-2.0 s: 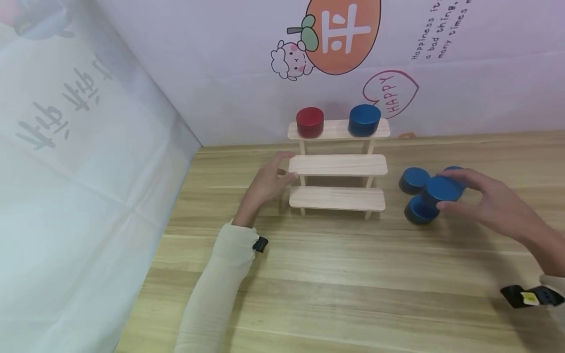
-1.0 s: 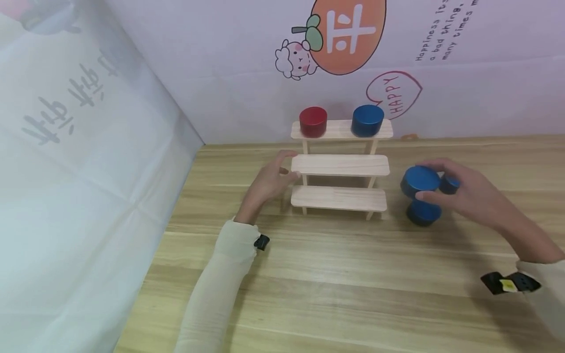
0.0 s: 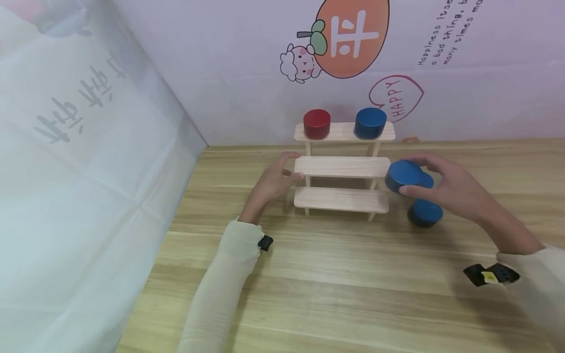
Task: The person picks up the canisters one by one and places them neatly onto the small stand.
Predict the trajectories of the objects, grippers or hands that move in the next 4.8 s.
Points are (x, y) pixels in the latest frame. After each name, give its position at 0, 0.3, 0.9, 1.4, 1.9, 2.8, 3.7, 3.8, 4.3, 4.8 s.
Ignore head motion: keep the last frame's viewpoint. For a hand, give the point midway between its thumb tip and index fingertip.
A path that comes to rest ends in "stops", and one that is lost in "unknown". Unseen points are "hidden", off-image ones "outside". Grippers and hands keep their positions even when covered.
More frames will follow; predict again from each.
blue round canister: (403, 176) (392, 175) (379, 171) (370, 166) (355, 160) (331, 160) (319, 158) stops
right hand: (407, 174) (396, 173) (383, 168) (372, 161) (357, 158) (333, 158) (322, 156) stops

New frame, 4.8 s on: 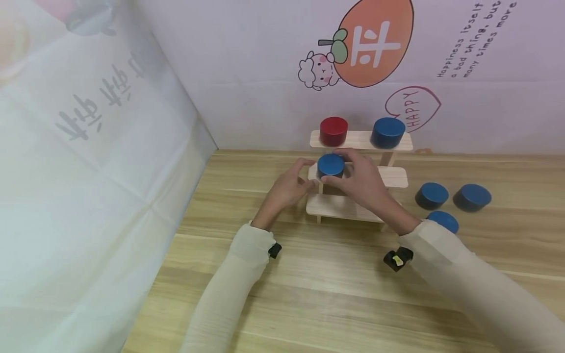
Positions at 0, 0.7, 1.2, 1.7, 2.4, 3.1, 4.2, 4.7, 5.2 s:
right hand: (334, 165) (337, 164) (348, 167) (371, 172) (405, 176) (436, 180) (477, 205) (478, 218) (470, 221)

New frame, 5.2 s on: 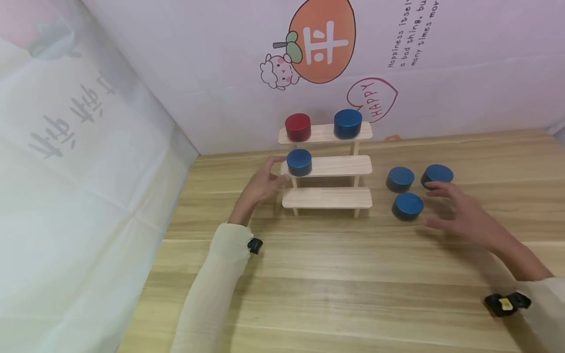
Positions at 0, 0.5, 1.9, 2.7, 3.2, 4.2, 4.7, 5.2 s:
blue round canister: (408, 206) (408, 206) (406, 205) (407, 202) (403, 197) (399, 181) (387, 166) (371, 159)
right hand: (431, 201) (421, 203) (408, 204) (407, 200) (402, 196) (399, 178) (388, 164) (372, 155)

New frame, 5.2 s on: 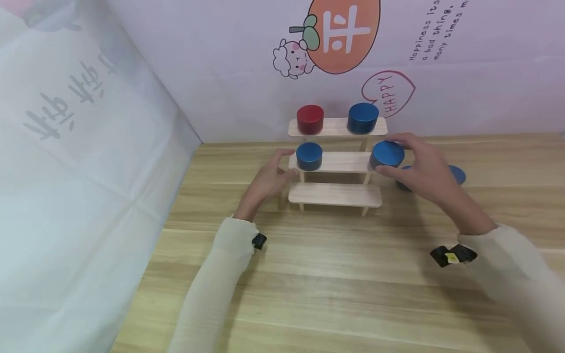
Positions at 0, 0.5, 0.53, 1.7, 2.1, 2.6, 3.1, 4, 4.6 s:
blue round canister: (387, 157) (373, 156) (372, 156) (363, 156) stops
right hand: (386, 153) (372, 152) (371, 152) (363, 153) (364, 153) (367, 153) (380, 151) (420, 159) (453, 169)

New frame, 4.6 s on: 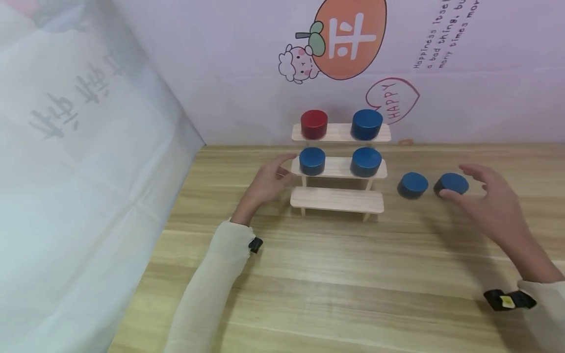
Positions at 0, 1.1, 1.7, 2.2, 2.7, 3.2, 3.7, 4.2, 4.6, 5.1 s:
left hand: (301, 164) (301, 164) (299, 163) (295, 173) (296, 184) (301, 191) stops
right hand: (456, 177) (480, 186) (478, 186) (476, 184) (474, 184) (468, 180) (461, 180) (455, 180) stops

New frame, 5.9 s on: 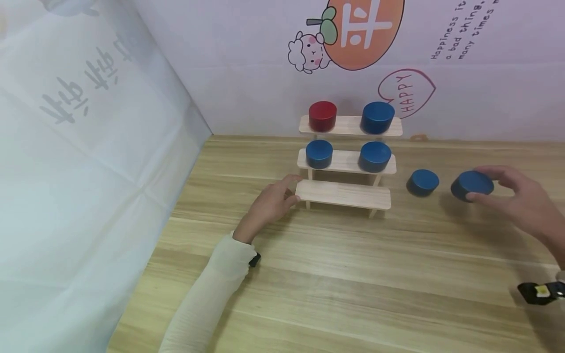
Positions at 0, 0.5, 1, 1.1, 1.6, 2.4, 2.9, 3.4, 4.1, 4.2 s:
blue round canister: (472, 186) (453, 191) (441, 190) (435, 191) (417, 196) (380, 199) (349, 197) (333, 191) (320, 186) (319, 187)
right hand: (477, 180) (457, 185) (442, 185) (439, 186) (420, 192) (385, 196) (351, 194) (335, 188) (322, 184) (322, 184)

